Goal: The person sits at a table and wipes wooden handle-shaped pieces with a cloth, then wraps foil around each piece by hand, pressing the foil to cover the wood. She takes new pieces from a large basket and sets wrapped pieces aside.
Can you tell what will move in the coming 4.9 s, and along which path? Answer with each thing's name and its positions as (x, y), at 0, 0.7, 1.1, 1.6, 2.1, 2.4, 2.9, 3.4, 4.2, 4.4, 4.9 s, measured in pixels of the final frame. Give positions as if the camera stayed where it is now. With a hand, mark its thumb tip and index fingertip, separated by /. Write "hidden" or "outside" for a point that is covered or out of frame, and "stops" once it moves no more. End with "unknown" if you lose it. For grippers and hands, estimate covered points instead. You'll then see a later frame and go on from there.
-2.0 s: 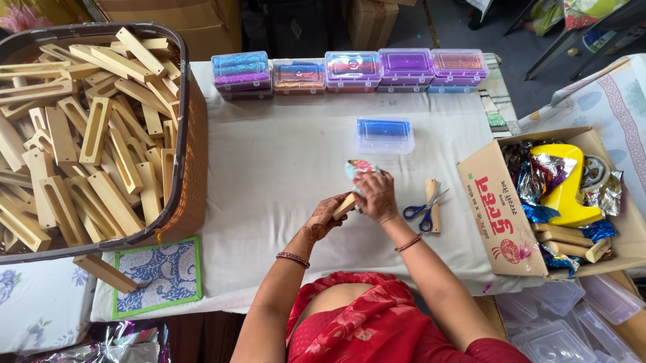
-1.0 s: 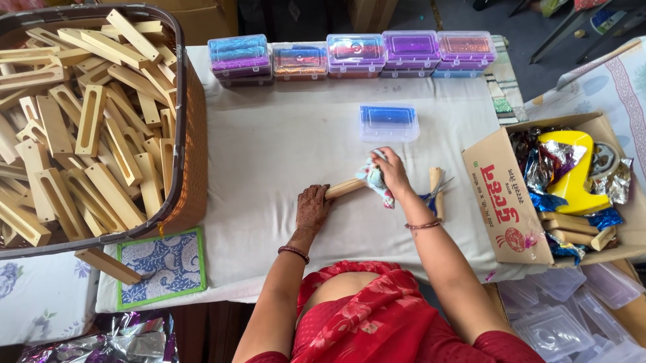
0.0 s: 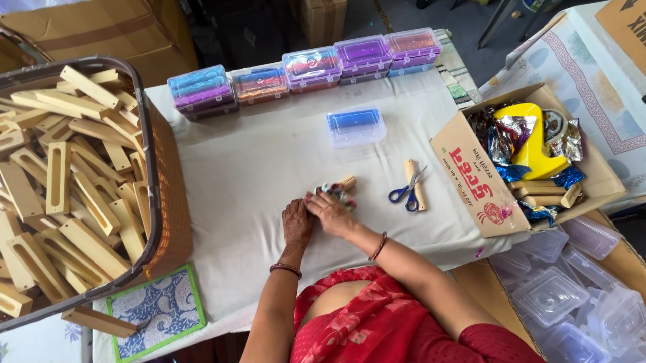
wooden handle piece: (331, 193) (331, 194) (328, 198) (334, 194) (329, 195) (328, 193) (328, 194) (338, 192) (330, 173) (325, 181) (322, 191)
light blue floral cloth: (334, 196) (334, 185) (343, 183) (355, 176) (351, 177) (335, 181) (349, 182) (357, 178) (372, 180) (381, 175) (391, 174)
left hand: (315, 208)/(309, 205) (314, 214)/(308, 201) (320, 212)/(310, 200) (326, 210)/(318, 198) (322, 208)/(313, 196) (321, 207)/(311, 196) (320, 208)/(313, 198) (335, 203)/(331, 185) (323, 188)/(318, 174) (318, 196)/(317, 180) (389, 178)/(387, 162)
right hand: (325, 209)/(306, 202) (332, 212)/(320, 198) (338, 206)/(321, 194) (345, 187)/(342, 180) (345, 188)/(341, 175) (333, 209)/(327, 188) (325, 206)/(322, 183) (352, 190)/(347, 174) (374, 176)/(373, 157) (407, 157)/(412, 140) (505, 173)/(520, 155)

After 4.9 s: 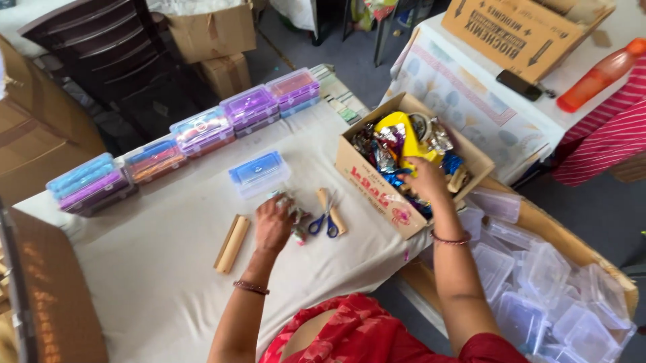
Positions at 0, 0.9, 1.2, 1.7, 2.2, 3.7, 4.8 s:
wooden handle piece: (232, 244) (232, 244) (232, 244) (232, 244) (232, 244) hidden (242, 268)
light blue floral cloth: (291, 214) (311, 205) (311, 205) (311, 205) (311, 205) (284, 218) (293, 214)
brown metallic foil sheet: hidden (371, 148) (377, 145) (370, 142) (369, 144) (226, 254) (244, 250)
left hand: (297, 215)/(291, 200) (377, 158)/(378, 151) (383, 158)/(382, 156) (383, 157)/(381, 154) (381, 152)/(378, 140) (188, 267)/(185, 265) (222, 250)/(214, 244)
right hand: (399, 179)/(408, 159) (396, 159)/(393, 156) (385, 160)/(391, 147) (391, 174)/(395, 147) (393, 165)/(389, 150) (282, 226)/(276, 221) (255, 277)/(252, 259)

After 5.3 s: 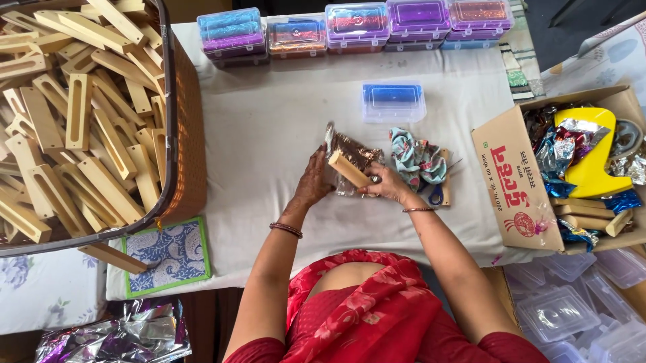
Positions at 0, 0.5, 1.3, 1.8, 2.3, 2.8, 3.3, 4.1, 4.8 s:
wooden handle piece: (351, 171) (356, 148) (358, 171) (358, 170) (358, 170) (358, 169) (354, 169) (355, 175) (358, 175)
left hand: (338, 187)/(325, 144) (342, 177)/(339, 174) (343, 192)/(343, 164) (346, 176)/(347, 167) (348, 178)/(346, 166) (337, 169)/(342, 162) (341, 165)/(341, 155) (339, 170)/(343, 164) (351, 179)/(352, 169)
right hand: (357, 195)/(363, 180) (357, 170)/(367, 156) (373, 175)/(371, 158) (374, 191)/(378, 172) (377, 171)/(378, 162) (378, 165)/(384, 160) (372, 173)/(370, 167) (368, 181)/(361, 168) (371, 176)/(360, 160)

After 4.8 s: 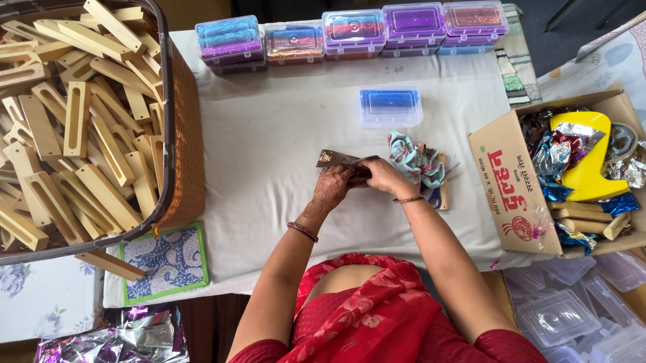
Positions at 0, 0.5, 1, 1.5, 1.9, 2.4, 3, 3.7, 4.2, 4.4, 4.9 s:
left hand: (351, 182)/(351, 172) (353, 180)/(353, 170) (347, 181)/(348, 168) (344, 178)/(344, 171) (344, 176)/(340, 170) (350, 187)/(339, 172) (343, 182)/(336, 168) (342, 183)/(335, 170) (343, 180)/(339, 170) (345, 185)/(339, 169) (339, 172)/(338, 164)
right hand: (370, 179)/(359, 163) (366, 188)/(368, 169) (369, 185)/(372, 168) (368, 185)/(368, 171) (367, 185)/(368, 168) (365, 184)/(369, 170) (366, 187)/(371, 171) (371, 190)/(371, 174) (372, 187)/(370, 169) (377, 183)/(372, 172) (374, 179)/(370, 164)

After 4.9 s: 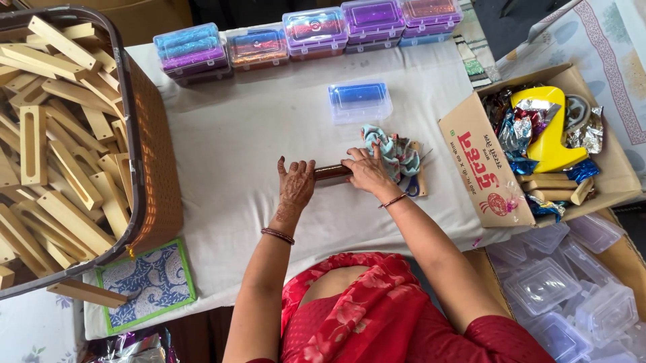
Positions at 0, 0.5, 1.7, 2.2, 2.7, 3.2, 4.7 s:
wooden handle piece: (330, 173) (333, 166) (334, 171) (331, 174) (331, 175) (328, 168) (365, 106)
brown metallic foil sheet: (330, 173) (333, 166) (334, 171) (331, 174) (331, 175) (328, 168) (365, 106)
left hand: (314, 174)/(312, 165) (309, 173)/(317, 158) (323, 176)/(322, 167) (323, 177)/(322, 169) (325, 176)/(324, 171) (317, 167)/(320, 164) (345, 88)/(346, 89)
right hand: (349, 176)/(343, 162) (354, 163)/(342, 157) (353, 171)/(343, 163) (346, 175)/(338, 166) (346, 172)/(338, 167) (345, 167)/(333, 160) (386, 107)/(375, 97)

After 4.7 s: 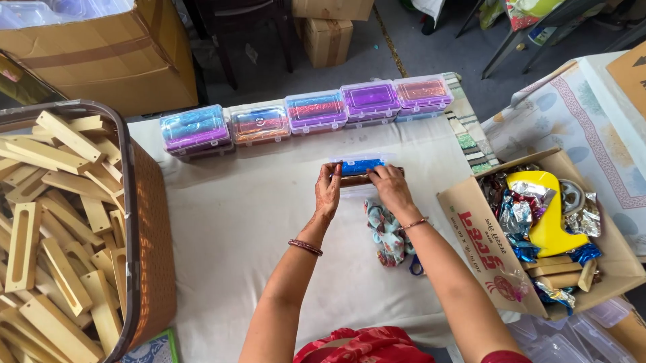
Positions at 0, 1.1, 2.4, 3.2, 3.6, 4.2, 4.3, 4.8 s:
light blue floral cloth: (388, 234) (388, 234) (388, 234) (388, 234) (383, 236) (336, 259) stops
clear plastic box with blue pieces: (363, 174) (359, 171) (358, 172) (353, 166) stops
wooden handle piece: (22, 248) (22, 248) (22, 248) (22, 248) (22, 248) (21, 232) (19, 227) (41, 220)
left hand: (338, 166)/(339, 165) (339, 200)/(344, 194) (340, 200)/(343, 192) (278, 272)/(270, 250) (61, 293)/(27, 292) (69, 247)/(59, 243) (48, 241)/(40, 238) (73, 230)/(57, 219)
right hand: (379, 180)/(368, 170) (369, 180)/(358, 167) (358, 185)/(360, 169) (346, 224)/(347, 199) (389, 225)/(382, 215) (341, 272)/(343, 247) (340, 273)/(342, 248) (337, 277)/(340, 252)

